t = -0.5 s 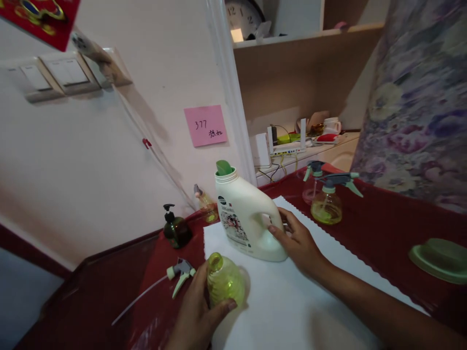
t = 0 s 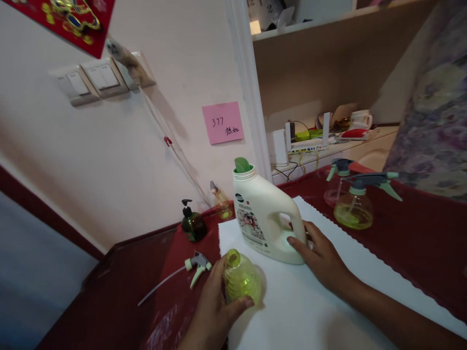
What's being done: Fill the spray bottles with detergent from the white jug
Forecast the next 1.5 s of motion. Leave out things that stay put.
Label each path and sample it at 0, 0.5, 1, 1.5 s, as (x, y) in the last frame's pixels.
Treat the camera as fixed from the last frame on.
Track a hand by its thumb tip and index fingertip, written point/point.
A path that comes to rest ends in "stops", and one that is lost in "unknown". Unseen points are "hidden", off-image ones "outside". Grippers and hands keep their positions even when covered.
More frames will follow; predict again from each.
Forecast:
left hand: (252, 297)/(238, 253) (252, 300)/(237, 254) (252, 302)/(236, 255) (254, 310)/(239, 256)
right hand: (290, 235)/(289, 224) (291, 237)/(290, 225) (283, 223)/(283, 215) (286, 232)/(289, 224)

